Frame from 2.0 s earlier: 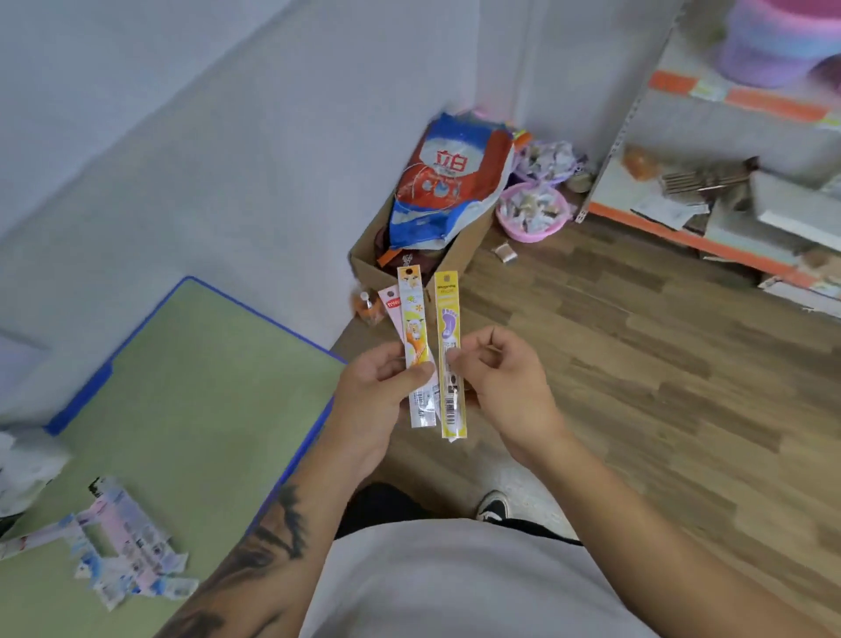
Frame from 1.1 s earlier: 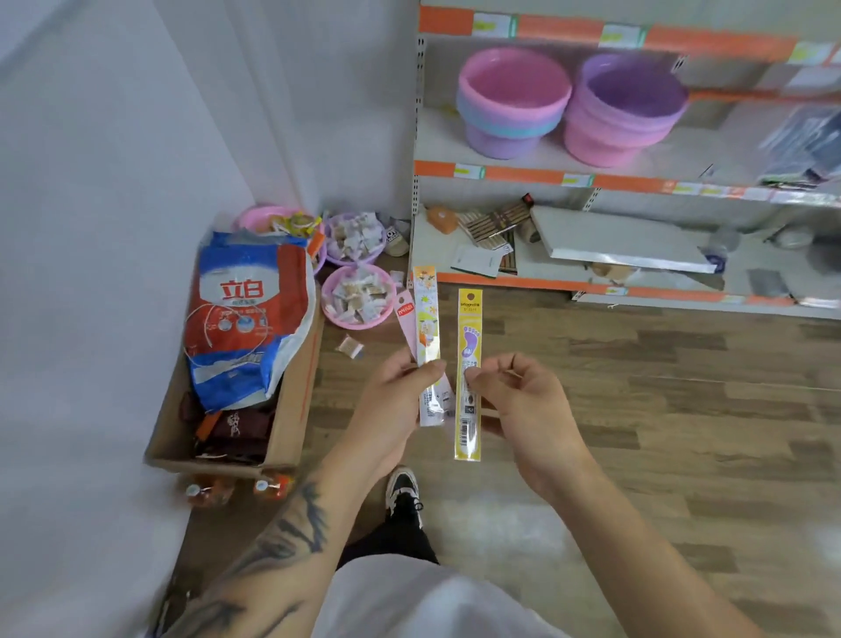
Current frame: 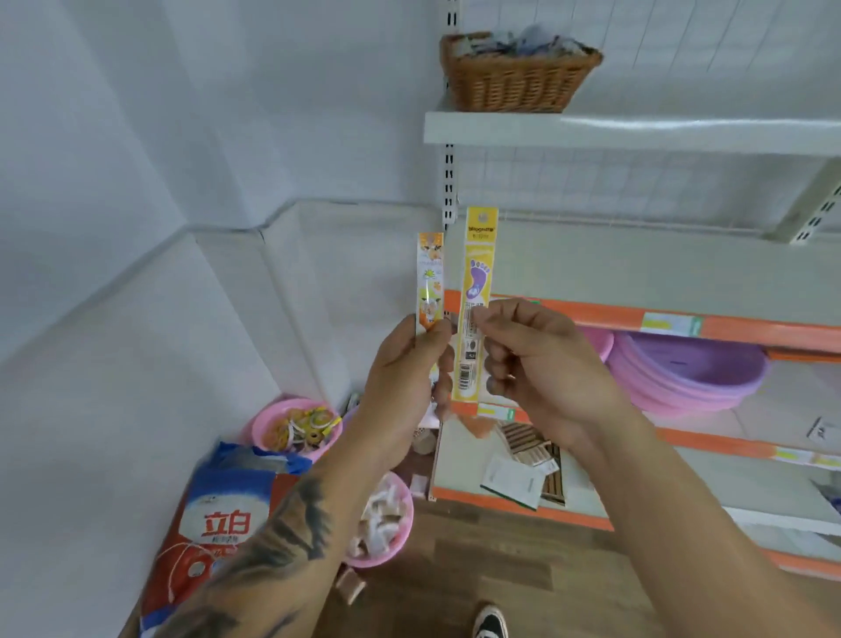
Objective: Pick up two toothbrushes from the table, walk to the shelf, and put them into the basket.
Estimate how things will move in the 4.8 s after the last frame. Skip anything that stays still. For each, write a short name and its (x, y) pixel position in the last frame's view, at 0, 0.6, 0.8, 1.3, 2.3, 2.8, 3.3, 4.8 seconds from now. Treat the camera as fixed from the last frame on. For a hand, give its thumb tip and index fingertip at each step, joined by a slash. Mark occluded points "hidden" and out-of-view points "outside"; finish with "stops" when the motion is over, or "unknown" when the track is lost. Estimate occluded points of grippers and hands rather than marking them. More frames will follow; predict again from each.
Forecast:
yellow toothbrush pack with purple footprint: (474, 304) (519, 150) (504, 101) outside hidden hidden hidden hidden
orange cartoon toothbrush pack: (431, 316) (469, 162) (451, 116) (449, 64) (482, 89) outside (538, 34) hidden
pink toothbrush pack with red logo: (399, 397) (448, 162) (463, 91) (461, 24) (452, 88) (448, 112) (434, 147) outside
left hand: (444, 330)/(458, 341) (508, 173)/(505, 205) (501, 128)/(490, 159) (464, 51)/(481, 94) (491, 88)/(492, 92) (470, 95)/(476, 118) (453, 122)/(466, 154) (481, 195)/(453, 116)
right hand: (474, 319)/(482, 331) (522, 170)/(513, 175) (524, 128)/(505, 144) outside (488, 102)/(495, 85) (518, 19)/outside (547, 24)/(535, 24) outside

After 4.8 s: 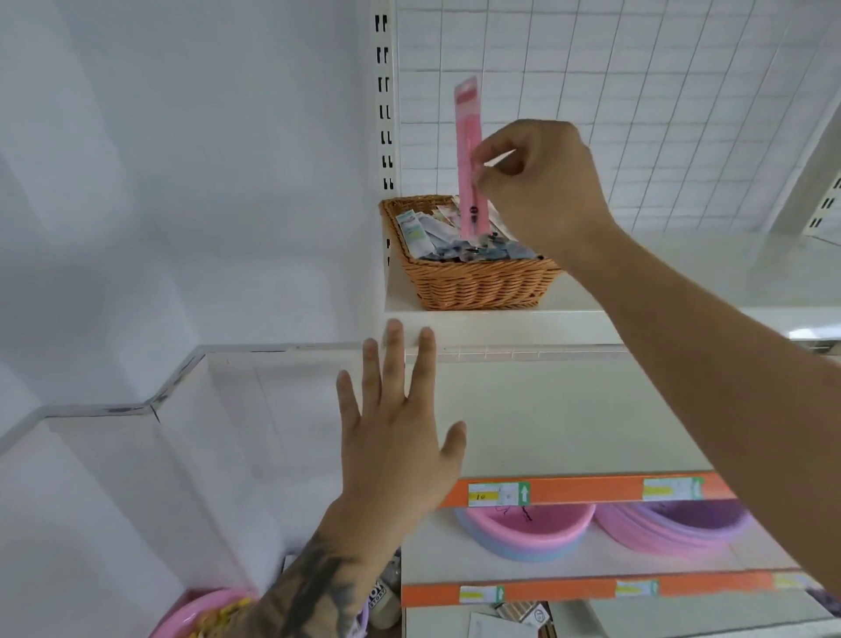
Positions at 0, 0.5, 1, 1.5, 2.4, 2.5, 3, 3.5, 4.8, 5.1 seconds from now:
pink toothbrush pack with red logo: (470, 160) (457, 224) (457, 224) hidden hidden hidden hidden hidden hidden hidden
left hand: (468, 411)/(424, 324) (465, 417)/(420, 328) (479, 530)/(427, 460) outside unknown
right hand: (491, 171)/(471, 163) (483, 204)/(465, 204) (501, 464)/(486, 435) outside unknown

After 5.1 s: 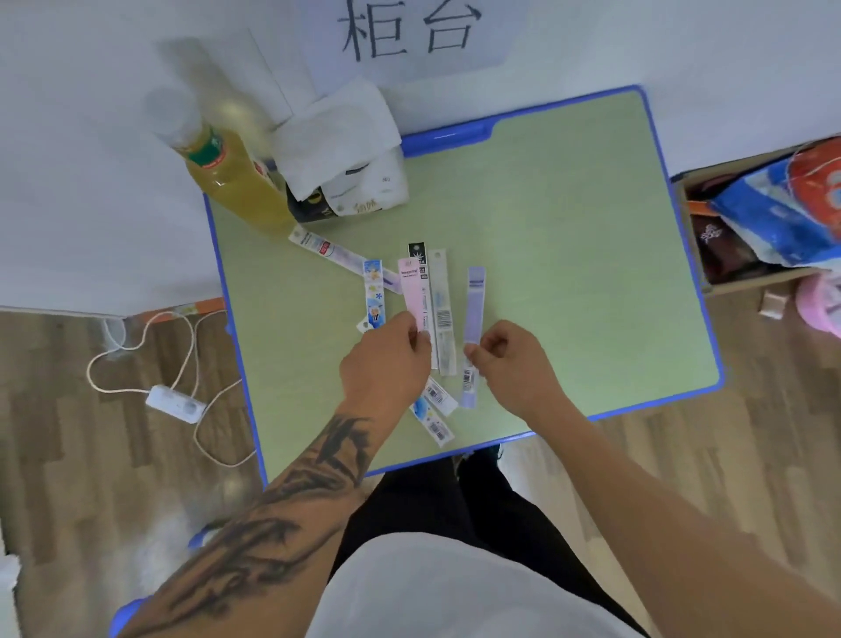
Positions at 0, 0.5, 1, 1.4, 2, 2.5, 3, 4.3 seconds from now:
pale pink toothbrush pack: (415, 310) (677, 332) outside outside outside outside hidden hidden
lavender toothbrush pack: (473, 337) (727, 372) outside outside outside outside hidden hidden
left hand: (417, 326)/(408, 344) (682, 357)/(673, 355) outside outside outside outside unknown
right hand: (469, 345)/(484, 356) (717, 383)/(732, 398) outside outside outside outside unknown

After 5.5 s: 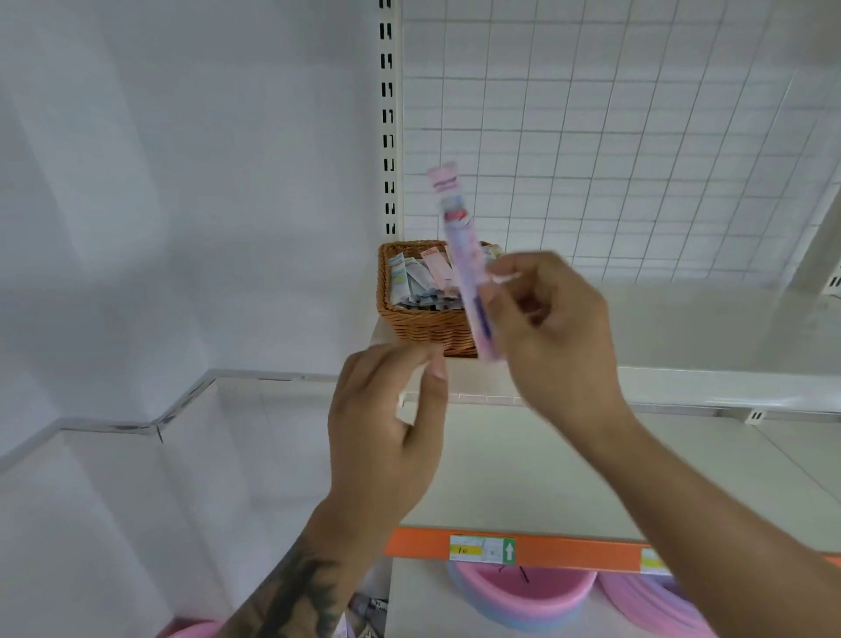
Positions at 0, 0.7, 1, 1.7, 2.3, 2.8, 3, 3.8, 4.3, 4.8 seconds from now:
left hand: (435, 363)/(440, 349) (436, 450)/(415, 370) (428, 456)/(413, 384) outside unknown
right hand: (491, 285)/(489, 273) (498, 234)/(487, 241) (494, 317)/(504, 303) outside unknown

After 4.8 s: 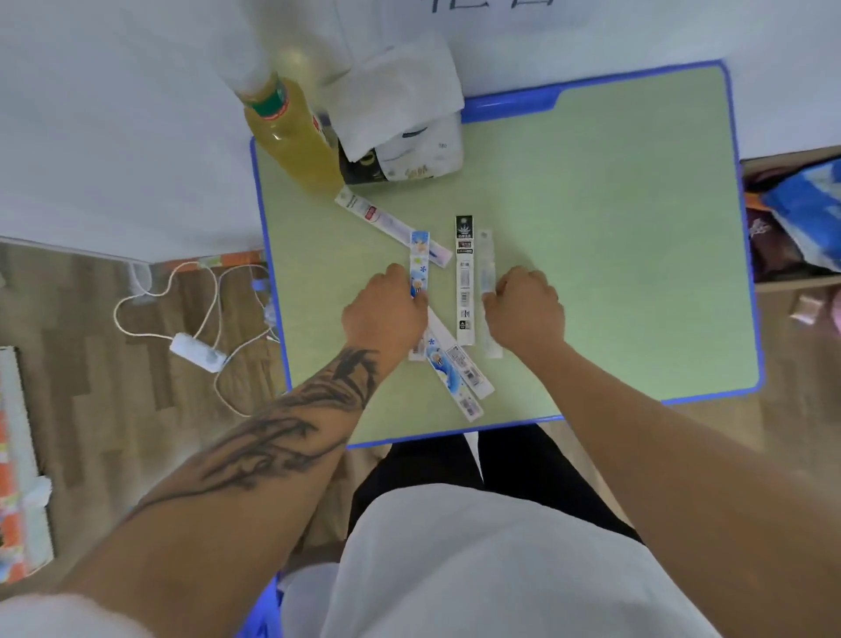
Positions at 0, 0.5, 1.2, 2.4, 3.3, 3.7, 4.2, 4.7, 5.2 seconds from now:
blue cartoon toothbrush pack: (418, 292) (408, 273) (753, 395) outside outside hidden hidden hidden hidden
pale green toothbrush pack: (489, 293) (518, 301) (817, 436) outside outside hidden hidden hidden hidden
left hand: (419, 287)/(400, 290) (404, 273)/(398, 280) (759, 389)/(769, 399) outside outside unknown
right hand: (492, 295)/(505, 291) (521, 305)/(526, 298) (808, 436)/(818, 438) outside outside unknown

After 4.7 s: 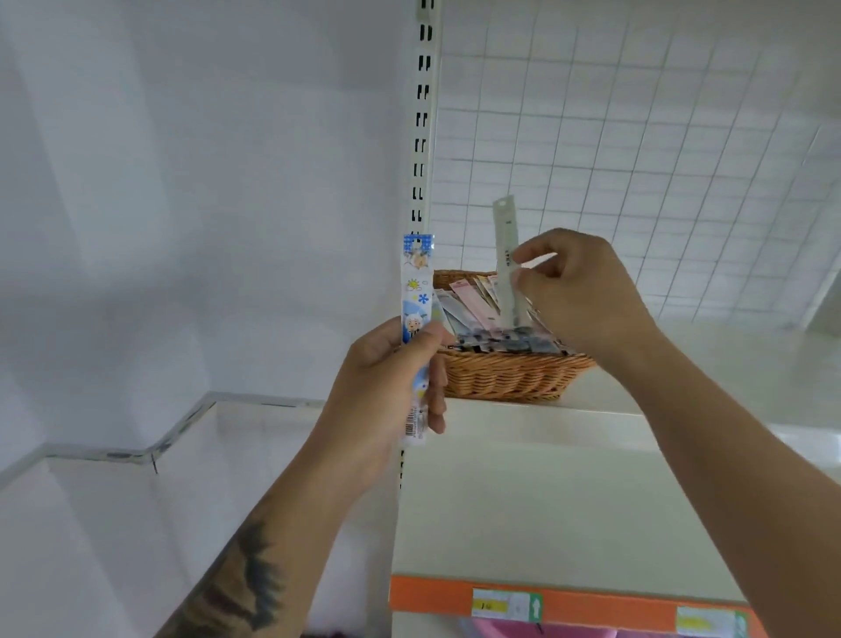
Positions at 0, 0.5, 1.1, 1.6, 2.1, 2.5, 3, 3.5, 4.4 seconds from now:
blue cartoon toothbrush pack: (417, 335) (384, 358) (436, 336) (450, 279) (442, 309) (465, 332) hidden hidden hidden
pale green toothbrush pack: (509, 267) (488, 300) (488, 303) (488, 303) (488, 303) (488, 303) hidden hidden hidden
left hand: (438, 328)/(449, 347) (398, 332)/(419, 366) (430, 348)/(458, 355) (430, 468)/(396, 389) (423, 473)/(394, 393) (416, 587)/(388, 499) unknown
right hand: (523, 267)/(513, 255) (514, 278)/(495, 271) (439, 391)/(450, 372) (462, 282)/(452, 284) (468, 297)/(459, 298) (460, 504)/(478, 476) outside unknown

